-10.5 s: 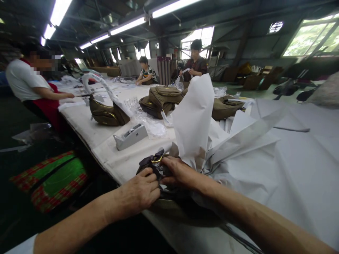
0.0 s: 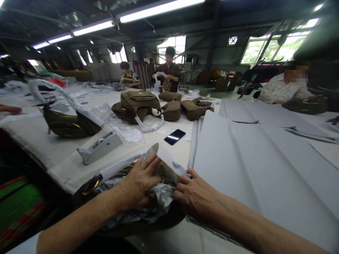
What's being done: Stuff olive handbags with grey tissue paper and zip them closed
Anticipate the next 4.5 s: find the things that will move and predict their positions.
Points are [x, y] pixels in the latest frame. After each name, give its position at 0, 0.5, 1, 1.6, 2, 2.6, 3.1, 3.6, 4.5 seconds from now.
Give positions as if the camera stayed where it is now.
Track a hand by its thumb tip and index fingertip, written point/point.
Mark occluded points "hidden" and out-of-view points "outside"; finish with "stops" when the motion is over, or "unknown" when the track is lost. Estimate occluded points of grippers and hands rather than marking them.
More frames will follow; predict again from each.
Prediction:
olive handbag with wrapped handle: [130, 208] [134, 207] [131, 208] [132, 211] [133, 211] [132, 213] [136, 208] [142, 197] [146, 198]
crumpled grey tissue paper: [154, 187] [147, 194] [140, 191] [140, 206] [133, 206] [142, 202] [133, 203] [140, 193] [144, 194]
left hand: [151, 197]/[164, 183] [155, 187]/[163, 176] [169, 204]/[176, 196] [159, 203]/[173, 186] [167, 194]/[174, 182] [125, 233]/[132, 214] [101, 224]/[100, 230] [112, 214]/[121, 209] [124, 211]/[123, 211]
right hand: [177, 205]/[179, 203] [177, 196]/[180, 201] [172, 201]/[174, 205] [172, 202]/[174, 206] [167, 205]/[169, 207] [166, 206]/[172, 209] [161, 222]/[164, 221] [162, 217]/[149, 215] [165, 226]/[152, 201]

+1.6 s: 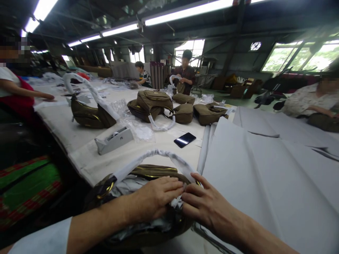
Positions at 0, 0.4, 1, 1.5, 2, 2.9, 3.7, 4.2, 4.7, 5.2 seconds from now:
olive handbag with wrapped handle: [143, 208] [144, 208] [142, 210] [145, 205] [152, 196] [155, 197] [152, 192] [153, 192] [157, 188] [156, 191]
crumpled grey tissue paper: [151, 205] [144, 203] [153, 201] [143, 200] [150, 191] [154, 193] [155, 184] [152, 186] [160, 178] [168, 178]
left hand: [169, 206]/[185, 191] [177, 197]/[185, 186] [135, 229]/[142, 211] [113, 214]/[111, 220] [124, 207]/[131, 204] [134, 206]/[133, 205] [126, 195]/[133, 195] [124, 193]/[124, 201] [113, 190]/[103, 159] [127, 169]/[122, 163]
right hand: [184, 208]/[186, 212] [179, 209]/[180, 212] [176, 211]/[181, 214] [169, 225]/[171, 225] [170, 221]/[158, 215] [173, 230]/[162, 201] [177, 211]/[179, 205] [179, 216]/[174, 207] [129, 189]/[126, 165] [131, 170]/[132, 166]

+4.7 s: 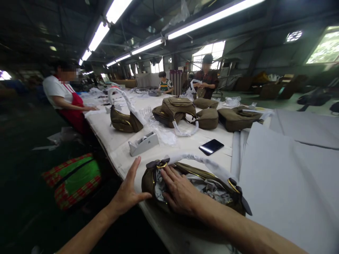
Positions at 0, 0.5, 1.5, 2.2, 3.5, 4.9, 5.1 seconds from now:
crumpled grey tissue paper: [196, 188] [202, 188] [185, 202] [184, 190] [192, 185] [207, 181] [207, 182]
left hand: [151, 193]/[142, 161] [162, 173]/[156, 166] [151, 191]/[154, 167] [161, 188]/[154, 167] [163, 189]/[156, 163] [164, 179]/[161, 161] [164, 173]/[161, 168]
right hand: [165, 195]/[161, 169] [164, 175]/[164, 170] [171, 186]/[166, 173] [177, 174]/[178, 174] [169, 180]/[166, 172] [163, 174]/[162, 172] [167, 176]/[163, 174]

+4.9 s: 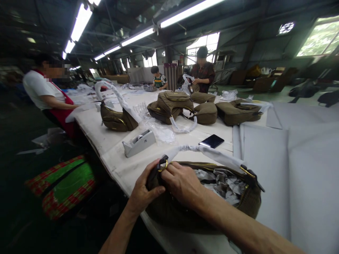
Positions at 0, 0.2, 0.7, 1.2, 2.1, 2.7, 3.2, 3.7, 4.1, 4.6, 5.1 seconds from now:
olive handbag with wrapped handle: [204, 199] [203, 199] [205, 198] [207, 201] [198, 191] [207, 197] [224, 207] [231, 219] [237, 236] [212, 208] [213, 209]
crumpled grey tissue paper: [215, 185] [215, 186] [216, 186] [220, 192] [208, 181] [224, 186] [242, 197] [255, 198] [240, 196] [221, 203] [223, 204]
left hand: [164, 185]/[159, 164] [164, 178]/[160, 171] [160, 179]/[160, 170] [161, 184]/[161, 176] [179, 224]/[182, 210] [203, 243]/[202, 232] outside/[218, 244] outside [228, 246]/[249, 239] [211, 203]/[226, 211] [212, 196]/[218, 204]
right hand: [163, 179]/[161, 177] [167, 181]/[163, 179] [160, 168]/[163, 180] [167, 173]/[172, 185] [194, 203]/[191, 210] [214, 219]/[209, 219] [222, 231]/[222, 232] [238, 233]/[226, 225] outside [226, 201]/[227, 197] [241, 213]/[234, 212]

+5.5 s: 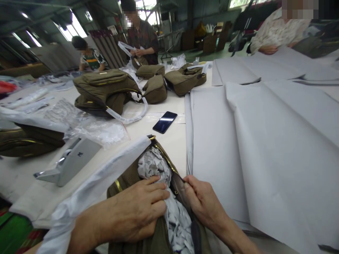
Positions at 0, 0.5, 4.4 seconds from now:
olive handbag with wrapped handle: [156, 208] [160, 221] [169, 243]
crumpled grey tissue paper: [167, 198] [169, 181] [165, 191]
left hand: [156, 213]/[161, 217] [165, 213]/[175, 213] outside
right hand: [181, 187]/[179, 196] [185, 205]/[179, 213] outside

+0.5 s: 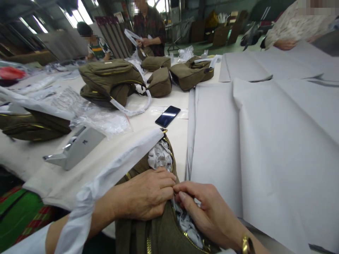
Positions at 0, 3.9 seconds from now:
olive handbag with wrapped handle: [156, 208] [164, 228]
crumpled grey tissue paper: [167, 173] [163, 182]
left hand: [162, 201]/[171, 203] outside
right hand: [181, 196]/[175, 202] outside

